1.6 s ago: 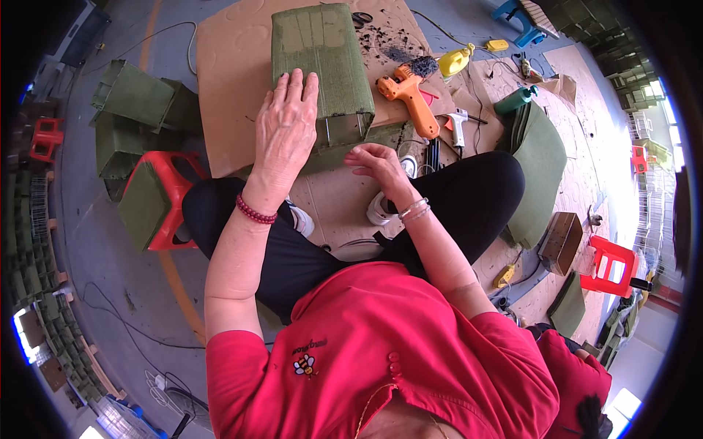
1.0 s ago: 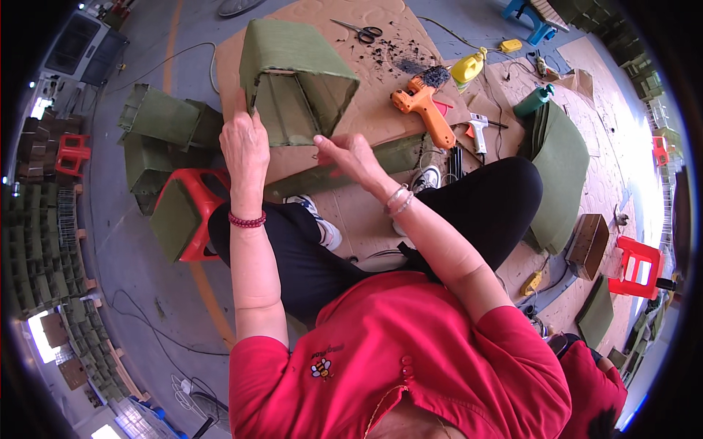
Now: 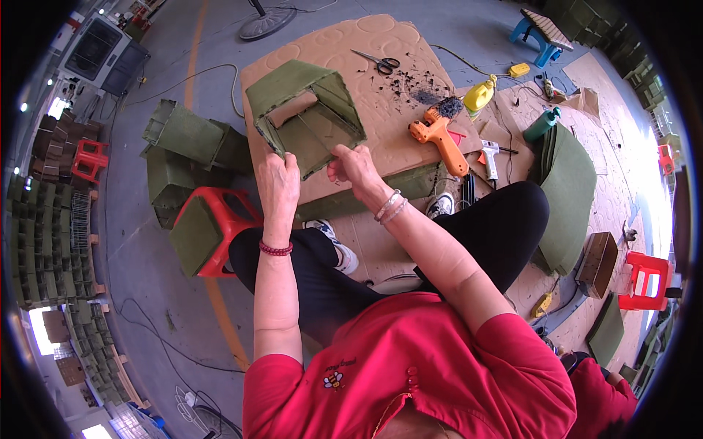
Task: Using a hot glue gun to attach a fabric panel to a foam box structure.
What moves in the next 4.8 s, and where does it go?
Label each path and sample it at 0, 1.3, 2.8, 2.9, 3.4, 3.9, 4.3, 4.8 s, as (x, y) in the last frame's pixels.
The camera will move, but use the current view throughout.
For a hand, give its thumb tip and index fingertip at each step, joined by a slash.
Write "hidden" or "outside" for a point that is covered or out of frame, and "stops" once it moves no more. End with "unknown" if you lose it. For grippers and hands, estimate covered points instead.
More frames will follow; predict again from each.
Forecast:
green fabric-covered wire-frame box: (304, 117) (302, 99) (289, 122) (292, 120) (343, 106) (333, 101) stops
left hand: (287, 153)/(282, 163) (250, 110)/(241, 95) (346, 111)/(315, 69) (350, 107)/(321, 66) (280, 87)/(262, 80) (263, 107)/(253, 94) (201, 231)/(188, 230) (208, 235)/(202, 236)
right hand: (331, 139)/(328, 165) (319, 92)/(321, 82) (372, 152)/(369, 154) (381, 145)/(378, 147) (382, 68)/(379, 59) (411, 85)/(404, 74) (480, 125)/(473, 121) (432, 154)/(427, 154)

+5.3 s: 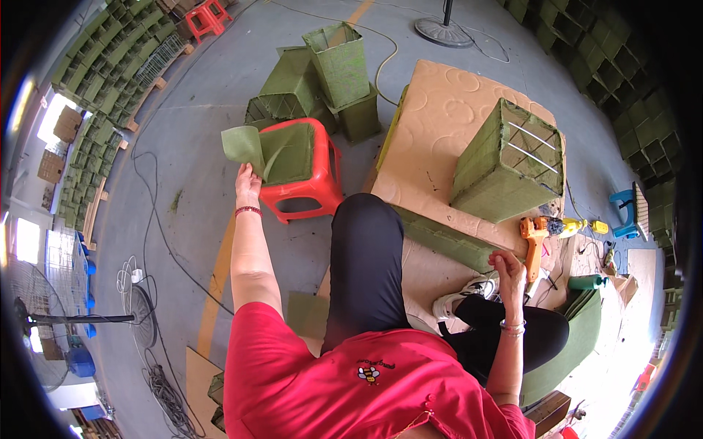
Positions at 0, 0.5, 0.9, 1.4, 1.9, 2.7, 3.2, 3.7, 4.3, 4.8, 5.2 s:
square green fabric panel: (255, 149) (251, 150) (244, 152) (161, 188) (452, 146) (499, 208) (506, 214) (492, 200) (491, 199) stops
orange hot glue gun: (535, 239) (535, 239) (535, 239) (535, 239) (535, 239) (536, 232) (583, 270) (550, 254) stops
left hand: (247, 163)/(244, 159) (251, 167)/(245, 162) (250, 176)/(246, 169) (157, 208)/(154, 199) (378, 101)/(396, 90) (487, 171)/(508, 140) (505, 181)/(522, 135) (500, 180)/(512, 122) stops
right hand: (498, 256)/(494, 254) (423, 191)/(414, 176) (299, 188)/(286, 165) (291, 184)/(290, 156) (536, 255)/(546, 248) (525, 243)/(539, 239) (574, 273)/(576, 255) (536, 271)/(530, 250) (533, 265)/(526, 245) stops

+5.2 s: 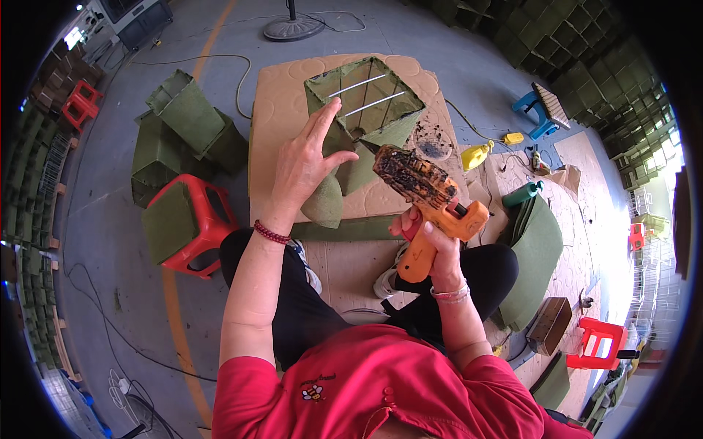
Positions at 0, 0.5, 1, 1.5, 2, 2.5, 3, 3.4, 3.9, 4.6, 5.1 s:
orange hot glue gun: (431, 205) (434, 202) (440, 200) (432, 202) (443, 196) (453, 192) (439, 196) (456, 187) (466, 180) (464, 181) (457, 184)
right hand: (424, 227)/(411, 211) (429, 222)/(417, 208) (435, 215)/(423, 204) (428, 219)/(415, 209) (438, 209)/(426, 201) (446, 202)/(435, 194) (432, 213)/(423, 202) (448, 196)/(439, 189) (459, 186)/(453, 178) (456, 190)/(448, 181) (449, 195)/(441, 189)

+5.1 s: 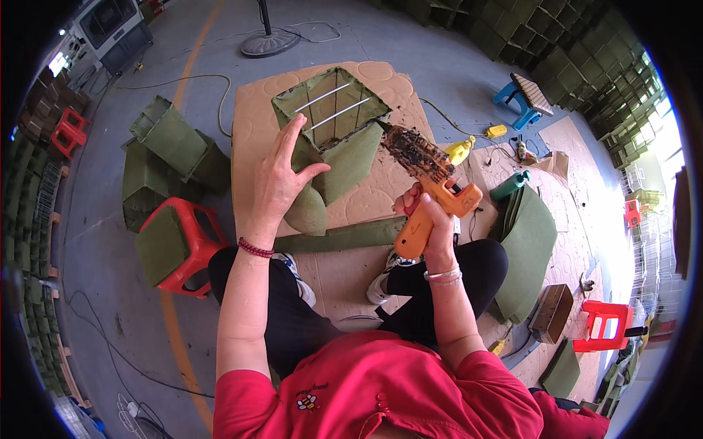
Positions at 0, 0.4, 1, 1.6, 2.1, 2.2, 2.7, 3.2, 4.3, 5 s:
green fabric-covered wire-frame box: (330, 132) (330, 132) (330, 131) (330, 133) (329, 132) (329, 132) (317, 122) (325, 124) (304, 132) (304, 132)
square green fabric panel: (304, 206) (303, 207) (305, 206) (306, 207) (306, 206) (306, 207) (320, 196) (320, 199) (227, 177) (216, 39)
orange hot glue gun: (429, 184) (431, 183) (436, 181) (410, 201) (408, 203) (414, 200) (432, 200) (413, 174) (401, 182) (401, 182)
right hand: (423, 196)/(414, 191) (425, 193)/(416, 187) (429, 191)/(420, 184) (406, 214)/(394, 208) (402, 217)/(390, 211) (409, 213)/(397, 208) (428, 208)/(415, 203) (414, 189)/(420, 179) (253, 203)/(247, 189) (292, 5)/outside

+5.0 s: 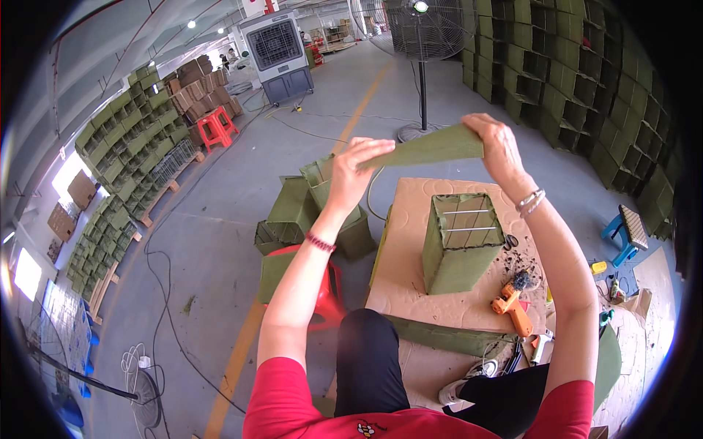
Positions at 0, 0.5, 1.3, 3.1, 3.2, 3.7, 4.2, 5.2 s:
square green fabric panel: (426, 147) (456, 183) (466, 220) stops
left hand: (381, 164)/(395, 148) (410, 190)/(424, 177) (423, 235)/(439, 225) (423, 242)/(438, 233) (422, 243)/(438, 233) (424, 247)/(439, 239) (431, 253)/(439, 246) (430, 190)/(424, 182)
right hand: (481, 140)/(466, 126) (491, 179)/(482, 162) (499, 204)/(489, 187) (507, 220)/(503, 236) (504, 224)/(504, 239) (505, 224)/(505, 238) (506, 225)/(504, 239) (490, 188)/(486, 195)

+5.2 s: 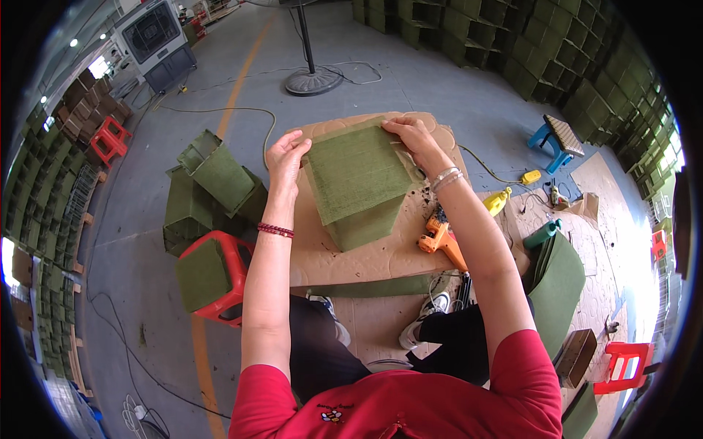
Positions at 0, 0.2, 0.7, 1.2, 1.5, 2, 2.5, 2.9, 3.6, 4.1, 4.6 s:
green fabric-covered wire-frame box: (359, 189) (359, 189) (359, 189) (359, 189) (359, 189) (359, 189) (364, 203) (368, 201) (372, 212) (369, 212) (365, 208)
square green fabric panel: (359, 168) (359, 169) (353, 170) (357, 170) (357, 168) (359, 167) (417, 183) (377, 171) (371, 194) (369, 194) (364, 193)
left hand: (310, 140)/(303, 132) (308, 140)/(302, 132) (306, 141)/(299, 132) (308, 140)/(300, 131) (306, 142)/(297, 132) (307, 141)/(299, 131) (319, 173)/(317, 153) (387, 204)/(386, 177) (333, 189)/(316, 163) (342, 173)/(327, 147) (342, 174)/(327, 145)
right hand: (384, 120)/(381, 129) (387, 124)/(384, 132) (391, 178)/(403, 139) (341, 250)/(347, 179) (312, 264)/(314, 194) (351, 234)/(362, 171) (388, 263)/(390, 191) (380, 252)/(383, 201) (412, 231)/(398, 195) (396, 186)/(395, 155) (439, 228)/(450, 219)

